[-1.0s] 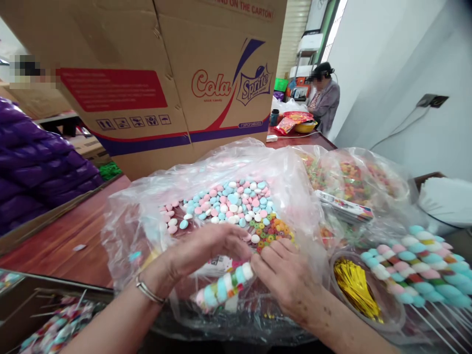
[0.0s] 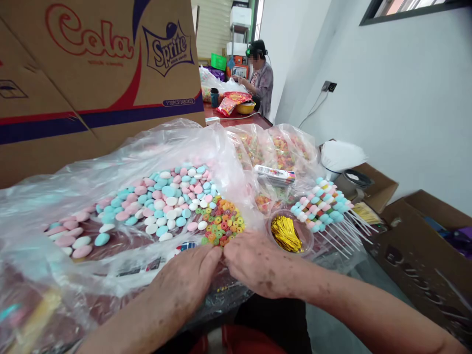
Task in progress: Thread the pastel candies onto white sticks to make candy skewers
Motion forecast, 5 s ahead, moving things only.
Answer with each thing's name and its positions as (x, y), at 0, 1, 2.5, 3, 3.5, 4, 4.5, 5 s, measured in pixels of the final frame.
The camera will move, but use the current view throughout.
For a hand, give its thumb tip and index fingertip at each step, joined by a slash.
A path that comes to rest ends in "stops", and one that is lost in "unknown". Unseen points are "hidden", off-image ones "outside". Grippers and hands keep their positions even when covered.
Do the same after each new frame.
wrapped pastel candy skewer: (175, 279) (184, 245) (198, 261) (185, 281) (163, 263) (138, 241) (181, 244) (176, 229)
gold twist tie: hidden (286, 221) (213, 225) (205, 224) (196, 223) (186, 221) (178, 221) (167, 238)
right hand: (229, 267)/(231, 271) (289, 221)/(288, 226) (224, 236)/(219, 243) (213, 258)/(211, 258) (216, 235)/(213, 240) (199, 218)/(190, 224) (185, 226)/(179, 233) (188, 226)/(181, 236)

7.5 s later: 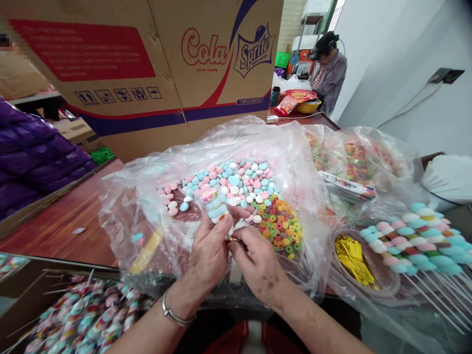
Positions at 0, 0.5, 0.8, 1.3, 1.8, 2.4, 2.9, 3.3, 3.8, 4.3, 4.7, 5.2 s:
clear printed candy wrapper: hidden (231, 236) (231, 236) (231, 236) (231, 236) (231, 236) (239, 241) (243, 237) (269, 237) (276, 245) (276, 230) (275, 227)
right hand: (232, 244)/(227, 246) (234, 274)/(232, 277) (247, 282)/(241, 290) (302, 278)/(294, 285) (292, 276)/(284, 282) (284, 276)/(277, 282) (256, 250)/(256, 241) (254, 240)/(251, 244) (267, 236)/(269, 245) (276, 228)/(292, 250) (388, 229)/(379, 229) outside

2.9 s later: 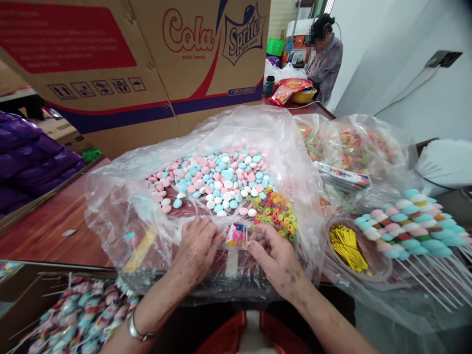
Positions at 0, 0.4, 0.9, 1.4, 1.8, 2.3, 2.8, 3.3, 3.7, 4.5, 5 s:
pastel candy skewer: hidden hidden hidden hidden hidden hidden (317, 210) (288, 214) (289, 220) (280, 219) (273, 227)
clear printed candy wrapper: (229, 236) (231, 232) (257, 231) (264, 239) (267, 223) (267, 220) (244, 227) (238, 226) (243, 226) (240, 229) (246, 234)
left hand: (222, 233)/(217, 243) (237, 237)/(233, 224) (255, 235)/(244, 241) (254, 231)/(245, 243) (246, 218)/(247, 228) (247, 218)/(245, 225) (240, 222)/(238, 232) (237, 222)/(234, 232) (240, 222)/(232, 233) (240, 225)/(229, 233) (244, 235)/(237, 242)
right hand: (250, 244)/(250, 234) (247, 234)/(244, 238) (260, 229)/(262, 238) (268, 221)/(285, 242) (381, 217)/(372, 217) outside/(466, 250) (374, 225)/(360, 215) (335, 223)/(323, 217) (337, 224)/(325, 219) (319, 216)/(313, 219) (307, 219)/(302, 224)

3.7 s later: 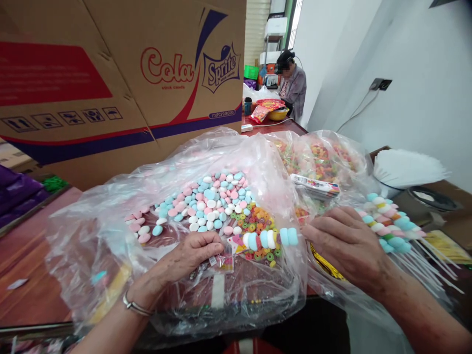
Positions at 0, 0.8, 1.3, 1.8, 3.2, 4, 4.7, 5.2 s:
pastel candy skewer: (270, 239) (263, 238) (256, 247) (247, 258) (229, 275) (225, 278) (230, 270) (226, 270)
clear printed candy wrapper: (223, 254) (222, 256) (226, 262) (226, 273) (211, 293) (215, 287) (222, 276) (224, 273)
left hand: (225, 246)/(217, 259) (225, 249)/(214, 259) (229, 259)/(222, 268) (241, 286)/(245, 275) (249, 299)/(246, 278) (222, 325)/(225, 303) (240, 296)/(238, 277) (243, 294)/(243, 272)
right hand: (312, 238)/(301, 234) (297, 231)/(293, 235) (287, 235)/(284, 241) (277, 240)/(279, 251) (254, 258)/(260, 265) (252, 256)/(256, 259) (253, 254)/(259, 260) (240, 260)/(247, 262)

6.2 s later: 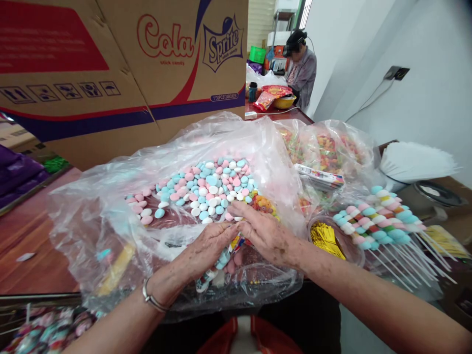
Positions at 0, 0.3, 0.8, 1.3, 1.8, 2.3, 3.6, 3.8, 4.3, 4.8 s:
pastel candy skewer: (222, 260) (229, 234) (221, 255) (220, 265) (219, 262) (241, 249) (230, 245) (231, 245) (263, 271) (247, 266)
clear printed candy wrapper: (221, 262) (228, 237) (220, 257) (219, 267) (217, 264) (241, 250) (229, 247) (230, 247) (261, 274) (247, 268)
gold twist tie: hidden hidden hidden hidden hidden hidden hidden (339, 224) (280, 239) (264, 246)
left hand: (242, 222)/(242, 254) (240, 214)/(235, 232) (238, 235)/(235, 243) (238, 245)/(244, 260) (244, 245)/(235, 267) (253, 254)/(252, 258) (245, 231)/(240, 237) (244, 232)/(239, 238) (279, 253)/(272, 263) (260, 250)/(254, 260)
right hand: (239, 227)/(229, 207) (227, 239)/(234, 222) (236, 241)/(235, 227) (245, 236)/(239, 245) (253, 247)/(242, 230) (254, 253)/(260, 259) (340, 232)/(338, 240) (345, 228)/(343, 236) (289, 235)/(284, 241) (255, 227)/(254, 234)

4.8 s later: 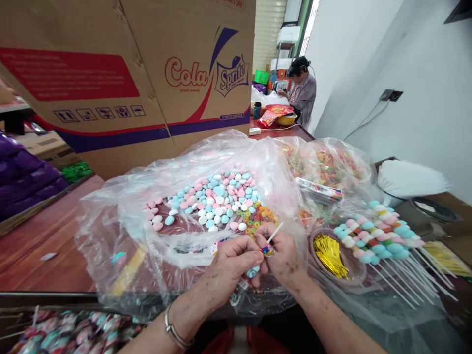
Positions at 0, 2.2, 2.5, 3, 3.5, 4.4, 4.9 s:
pastel candy skewer: (252, 270) (244, 210) (232, 210) hidden hidden hidden hidden
clear printed candy wrapper: (251, 272) (244, 210) (232, 210) hidden hidden hidden hidden
clear printed candy wrapper: (206, 250) (206, 250) (206, 250) (206, 250) (206, 250) (226, 247) (241, 244)
gold twist tie: (268, 253) (236, 227) (235, 228) hidden hidden hidden hidden
left hand: (264, 255)/(259, 264) (212, 191)/(235, 203) (219, 206)/(231, 225) unknown
right hand: (260, 235)/(258, 241) (249, 223)/(244, 232) (242, 227)/(238, 234) (231, 256)/(231, 268) (244, 255)/(242, 267) (239, 246)/(235, 249) (252, 243)/(251, 248)

